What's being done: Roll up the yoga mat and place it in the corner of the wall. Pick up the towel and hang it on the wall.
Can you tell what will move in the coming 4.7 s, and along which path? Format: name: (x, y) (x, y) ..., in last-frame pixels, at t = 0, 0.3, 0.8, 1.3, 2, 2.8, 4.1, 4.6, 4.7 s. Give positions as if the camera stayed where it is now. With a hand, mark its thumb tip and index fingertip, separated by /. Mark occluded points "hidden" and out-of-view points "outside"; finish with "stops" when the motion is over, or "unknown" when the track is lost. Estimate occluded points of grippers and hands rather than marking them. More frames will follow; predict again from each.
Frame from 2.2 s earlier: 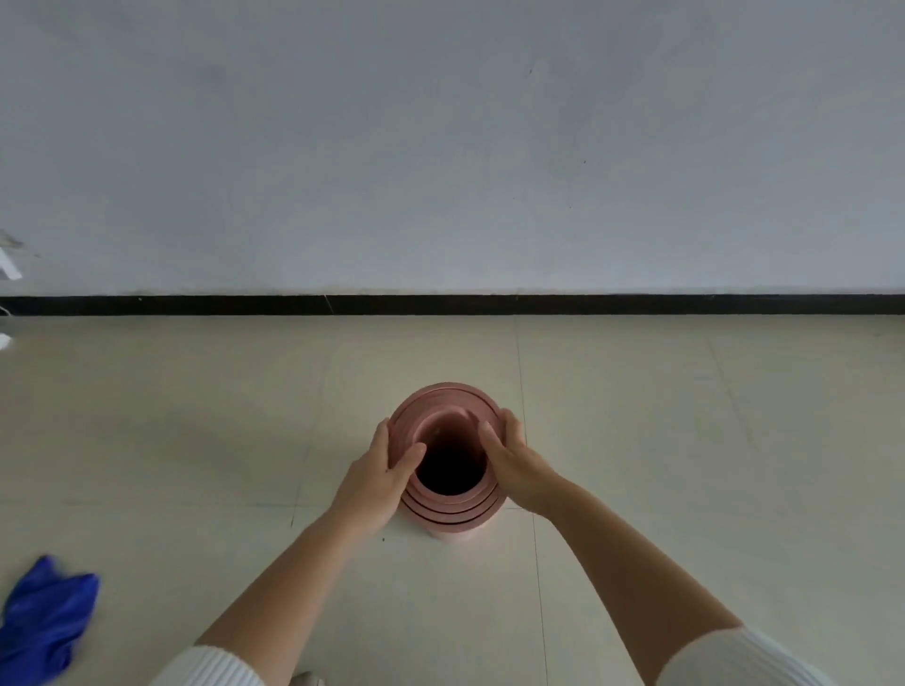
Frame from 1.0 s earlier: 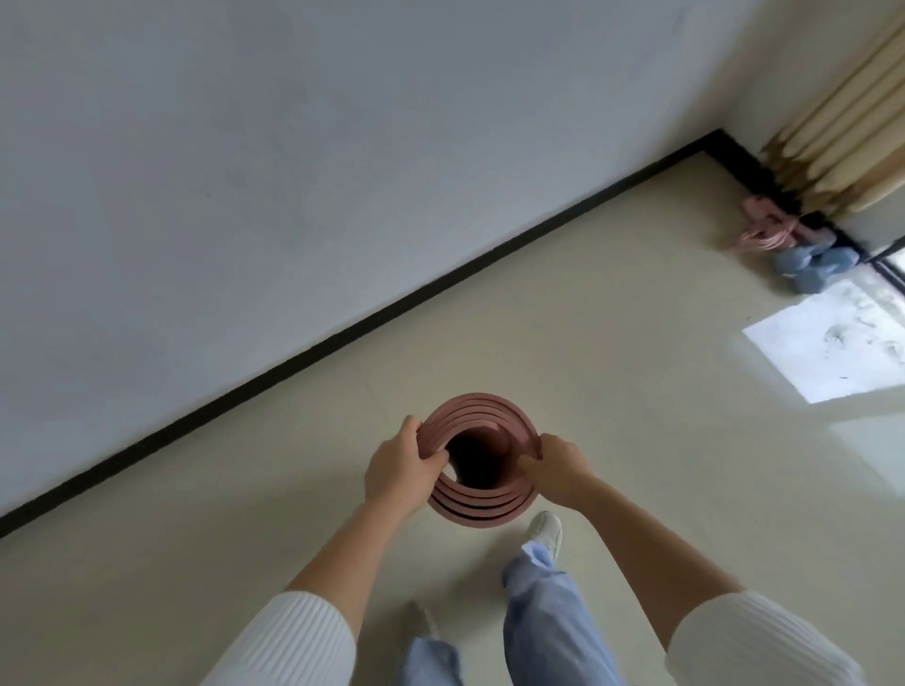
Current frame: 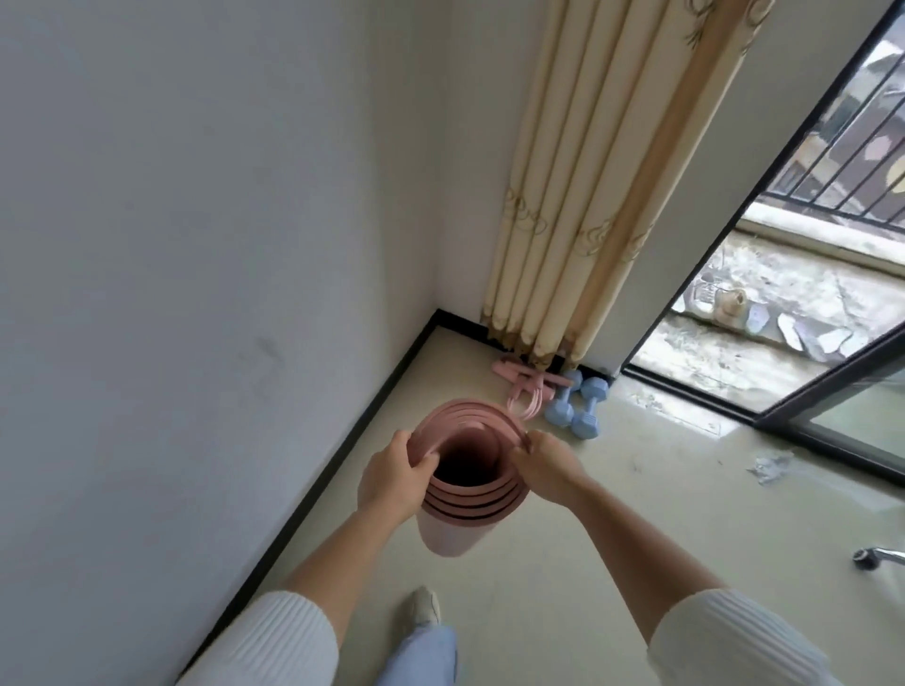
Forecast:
rolled pink yoga mat: (465, 478) (485, 386) (482, 332) (465, 326) (461, 297) (458, 291) stops
left hand: (438, 447)/(423, 443) (469, 313)/(456, 312) (473, 245)/(465, 246) (453, 239)/(447, 241) (459, 217)/(446, 215) (443, 318)/(415, 314) unknown
right hand: (519, 450)/(519, 461) (532, 322)/(533, 333) (515, 246)/(516, 259) (487, 240)/(489, 255) (480, 226)/(485, 232) (466, 296)/(453, 290) unknown

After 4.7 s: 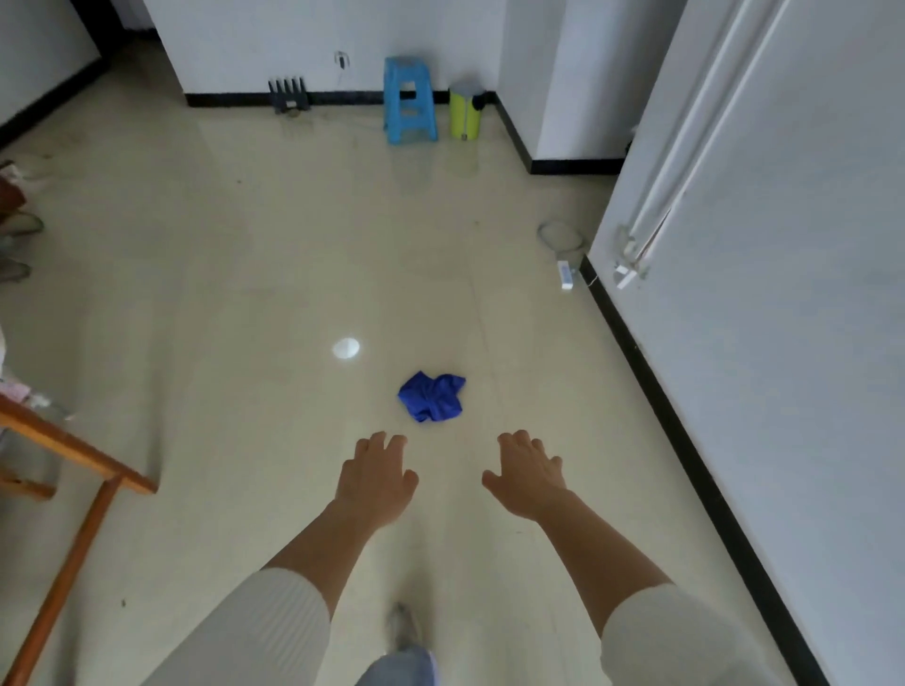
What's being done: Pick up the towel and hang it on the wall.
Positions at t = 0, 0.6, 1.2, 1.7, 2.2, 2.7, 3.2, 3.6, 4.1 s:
blue towel: (431, 396) (431, 396) (431, 396) (434, 393) (446, 339) (488, 224) (586, 265) (809, 626) hidden
left hand: (411, 464)/(405, 431) (396, 303)/(393, 290) (411, 337)/(413, 330) (418, 396)/(418, 390) (439, 325)/(435, 322) (486, 198)/(479, 195) (638, 211)/(638, 206) outside unknown
right hand: (486, 469)/(501, 445) (441, 324)/(454, 321) (436, 356)/(444, 360) (435, 399)/(437, 401) (463, 331)/(460, 336) (518, 197)/(516, 202) (697, 207)/(688, 225) outside unknown

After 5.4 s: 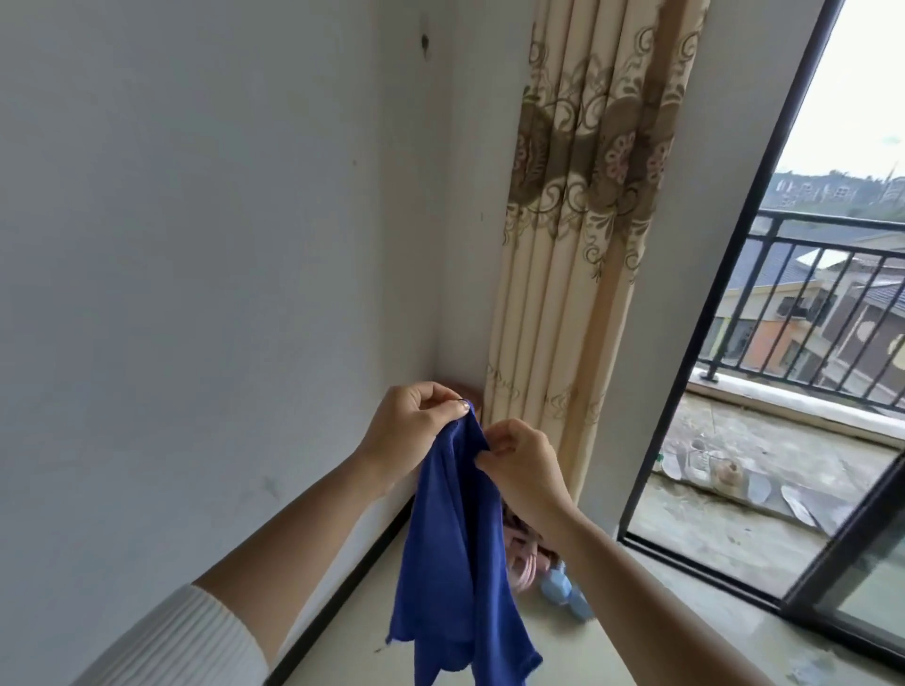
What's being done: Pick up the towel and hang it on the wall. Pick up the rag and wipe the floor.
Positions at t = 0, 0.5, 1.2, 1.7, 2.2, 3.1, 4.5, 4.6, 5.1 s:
blue towel: (460, 559) (441, 328) (439, 188) (431, 144) (430, 138) (445, 149) hidden hidden hidden
left hand: (462, 403)/(468, 411) (432, 251)/(428, 250) (423, 122)/(430, 119) (408, 64)/(413, 65) (414, 71)/(410, 74) (366, 135)/(367, 112) unknown
right hand: (479, 457)/(477, 445) (474, 260)/(475, 269) (457, 123)/(456, 131) (448, 65)/(445, 80) (434, 63)/(441, 74) (390, 110)/(388, 103) unknown

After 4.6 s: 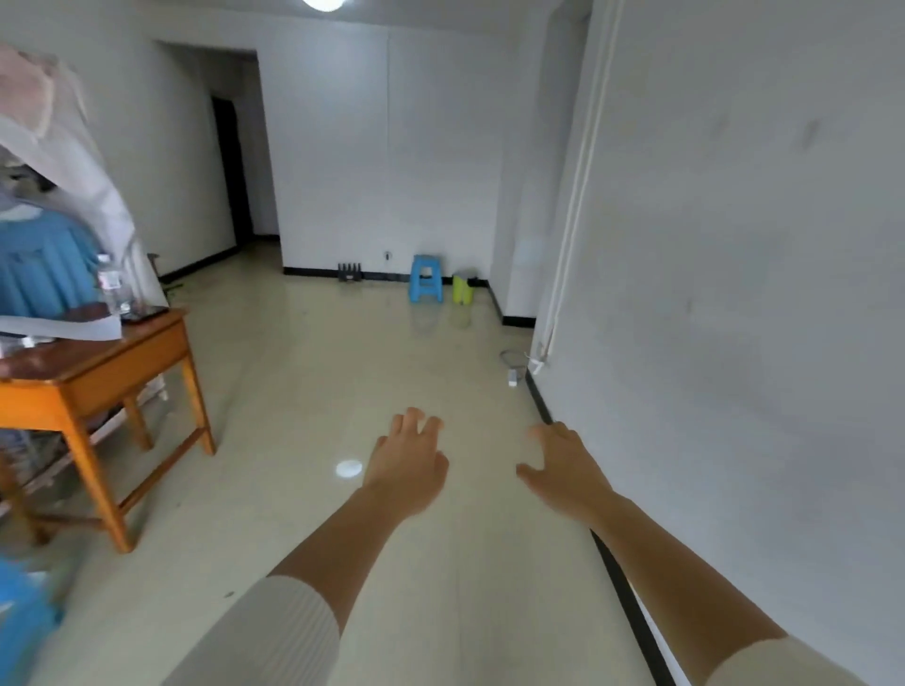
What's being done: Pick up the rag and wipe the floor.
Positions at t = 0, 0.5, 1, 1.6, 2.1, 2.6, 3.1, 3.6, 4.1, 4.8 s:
left hand: (438, 446)/(440, 417) (361, 321)/(358, 309) (320, 263)/(317, 256) (335, 228)/(333, 222) (338, 218)/(336, 214) (363, 215)/(362, 211) (383, 209)/(381, 205) (405, 213)/(404, 212) (419, 223)/(417, 224) (420, 255)/(419, 256)
right hand: (519, 460)/(526, 427) (406, 338)/(410, 322) (348, 276)/(355, 264) (357, 238)/(364, 229) (355, 226)/(361, 220) (379, 219)/(384, 216) (395, 216)/(400, 213) (414, 216)/(418, 215) (426, 226)/(430, 227) (428, 255)/(432, 257)

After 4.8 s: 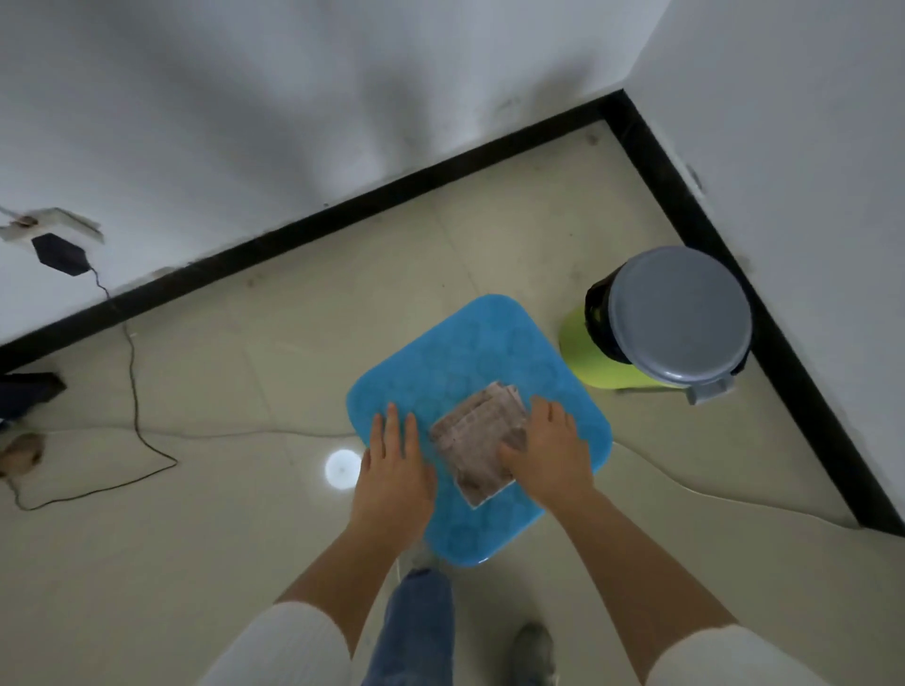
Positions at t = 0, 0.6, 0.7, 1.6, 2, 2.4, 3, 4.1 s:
small gray-brown rag: (484, 443) (496, 449) (495, 451) outside hidden hidden hidden hidden
left hand: (429, 461)/(402, 422) (421, 460)/(405, 405) (407, 462)/(394, 406) unknown
right hand: (501, 442)/(528, 408) (503, 447)/(522, 459) (501, 447)/(521, 460) unknown

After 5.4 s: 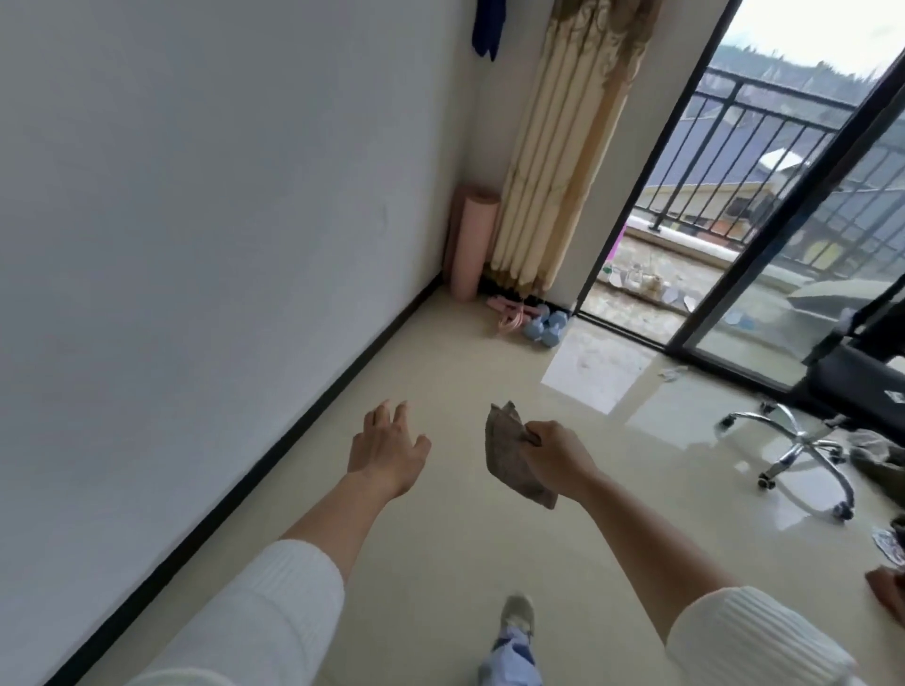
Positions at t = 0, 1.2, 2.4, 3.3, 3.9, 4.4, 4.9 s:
small gray-brown rag: (513, 455) (488, 334) (425, 403) (403, 399) (426, 436) (419, 395) (451, 436)
left hand: (423, 431)/(406, 398) (457, 352)/(437, 356) (422, 459)/(403, 474) (422, 452)/(401, 473) (422, 453)/(401, 472) (421, 459)/(401, 475) (429, 463)/(406, 470)
right hand: (532, 442)/(540, 456) (486, 331)/(494, 332) (424, 412)/(414, 403) (407, 409)/(393, 403) (435, 443)/(422, 445) (414, 403)/(407, 393) (450, 448)/(440, 438)

